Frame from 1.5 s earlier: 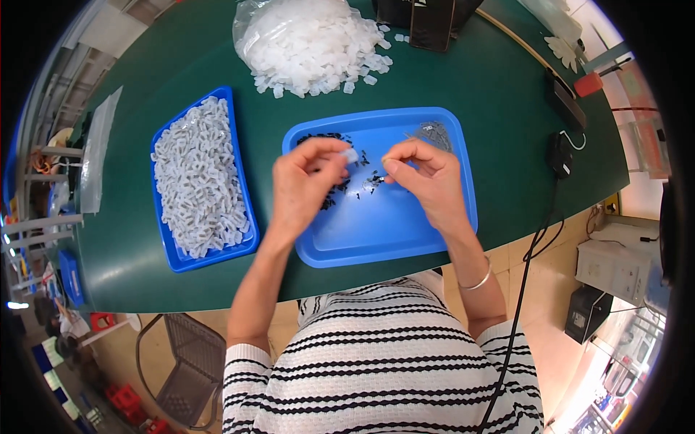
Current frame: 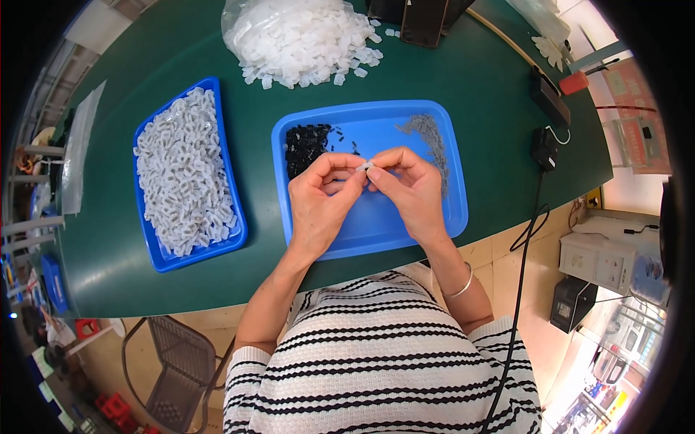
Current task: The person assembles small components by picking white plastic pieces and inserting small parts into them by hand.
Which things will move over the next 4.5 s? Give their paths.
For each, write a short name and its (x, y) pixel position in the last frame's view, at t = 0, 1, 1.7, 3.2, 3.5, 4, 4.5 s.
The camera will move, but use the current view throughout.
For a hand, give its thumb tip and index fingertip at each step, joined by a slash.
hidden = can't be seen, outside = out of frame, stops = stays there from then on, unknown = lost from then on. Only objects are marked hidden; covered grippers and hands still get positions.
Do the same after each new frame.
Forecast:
right hand: (372, 172)/(371, 168) (371, 181)/(371, 173) (401, 128)/(403, 128) (373, 173)/(370, 167) (373, 175)/(372, 171) (377, 184)/(382, 181) (376, 185)/(379, 181)

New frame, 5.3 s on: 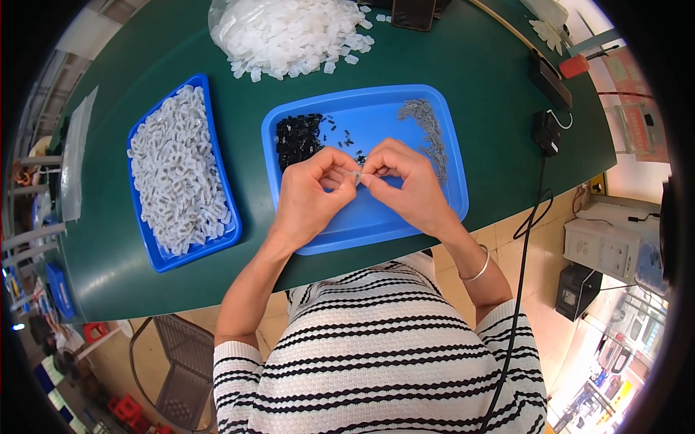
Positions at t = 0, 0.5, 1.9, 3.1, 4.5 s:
left hand: (350, 178)/(354, 171) (350, 175)/(357, 160) (350, 191)/(352, 178) (274, 105)/(275, 94) (343, 162)/(351, 154)
right hand: (367, 181)/(367, 178) (377, 176)/(374, 171) (362, 196)/(360, 179) (392, 159)/(388, 155) (366, 166)/(368, 145)

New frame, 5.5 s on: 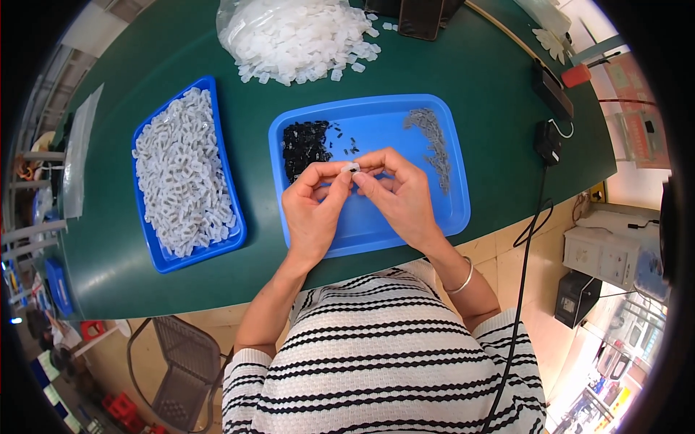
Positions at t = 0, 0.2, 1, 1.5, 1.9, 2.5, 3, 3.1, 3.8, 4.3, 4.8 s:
small white plastic piece: (351, 167) (353, 169) (352, 186) (353, 182) (346, 175) (352, 170) (363, 172) (363, 173) (358, 198) (286, 193) hidden
left hand: (346, 174)/(349, 166) (349, 178)/(349, 168) (345, 190)/(345, 181) (347, 187)/(346, 181) (342, 178)/(342, 172) (347, 174)/(348, 161) (358, 176)/(359, 168) (356, 177)/(356, 168) (350, 198)/(356, 190) (276, 194)/(279, 187) (197, 140)/(192, 127)
right hand: (356, 179)/(357, 167) (358, 177)/(359, 171) (423, 137)/(419, 126) (414, 143)/(406, 136) (419, 149)/(408, 135) (413, 163)/(411, 157) (374, 172)/(374, 170) (372, 174)/(373, 172) (356, 205)/(362, 200) (361, 177)/(362, 172) (360, 154)/(355, 152)

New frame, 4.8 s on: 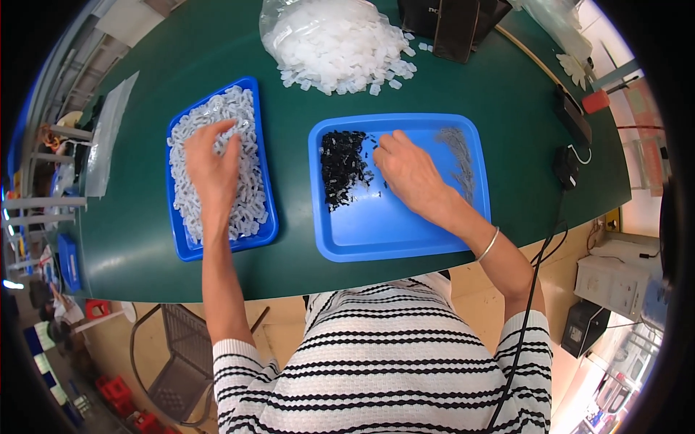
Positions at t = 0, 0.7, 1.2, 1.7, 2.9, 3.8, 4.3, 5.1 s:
small white plastic piece: hidden hidden (364, 141) (391, 168) (386, 180) (387, 194) (378, 186) (383, 177)
tiny black insert: hidden (401, 176) (406, 170) (392, 175) (388, 183) (382, 186) (379, 187) (383, 179)
left hand: (236, 136)/(233, 123) (282, 86)/(278, 83) (365, 147)/(369, 137) (387, 173)/(391, 165) (381, 186)/(381, 178) (380, 197)/(384, 186) (376, 190)/(376, 182) (379, 180)/(381, 169)
right hand: (390, 167)/(386, 165) (407, 178)/(409, 175) (409, 175)/(405, 166) (402, 178)/(409, 159) (390, 187)/(390, 182) (400, 199)/(402, 195) (440, 154)/(437, 147) (417, 177)/(419, 174)

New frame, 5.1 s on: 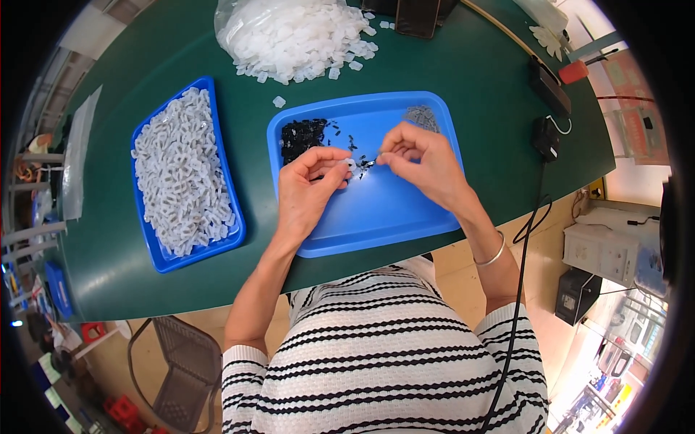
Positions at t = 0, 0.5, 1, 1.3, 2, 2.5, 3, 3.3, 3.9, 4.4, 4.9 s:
small white plastic piece: (279, 102) (279, 102) (279, 102) (279, 102) (279, 102) (279, 102) (274, 104) (304, 127) (358, 161) (360, 167) (354, 169)
tiny black insert: hidden hidden hidden hidden hidden hidden hidden (367, 135) (360, 154) (360, 155) (355, 165)
left hand: (346, 167)/(347, 155) (350, 171)/(349, 163) (350, 175)/(353, 164) (345, 180)/(350, 170) (166, 171)/(158, 162) (275, 103)/(274, 95) (273, 107)/(275, 95) (296, 120)/(306, 118) (351, 162)/(351, 151) (354, 161)/(356, 159) (349, 162)/(351, 158)
right hand: (386, 160)/(387, 157) (371, 169)/(366, 152) (365, 171)/(359, 147) (358, 183)/(353, 152) (367, 140)/(365, 134) (361, 133)/(357, 129) (352, 137)/(353, 135) (372, 136)/(371, 133) (363, 153)/(365, 141) (369, 159)/(371, 154) (365, 165)/(370, 164)

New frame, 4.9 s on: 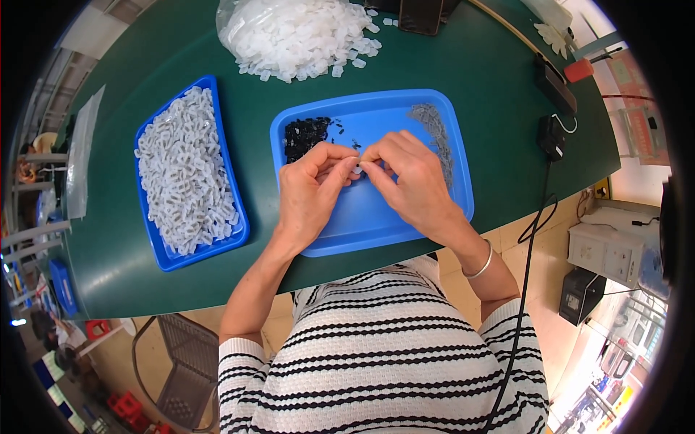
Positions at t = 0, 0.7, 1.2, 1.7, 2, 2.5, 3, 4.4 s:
left hand: (353, 161)/(355, 157) (350, 172)/(345, 152) (352, 179)/(350, 171) (349, 179)/(347, 169) (349, 175)/(351, 162) (353, 166)/(354, 157) (354, 173)/(355, 165) (167, 189)/(164, 183)
right hand: (369, 164)/(374, 162) (366, 169)/(367, 163) (363, 178)/(365, 173) (444, 141)/(442, 134) (439, 147)/(438, 144) (382, 166)/(379, 157) (370, 170)/(368, 152) (446, 156)/(441, 147)

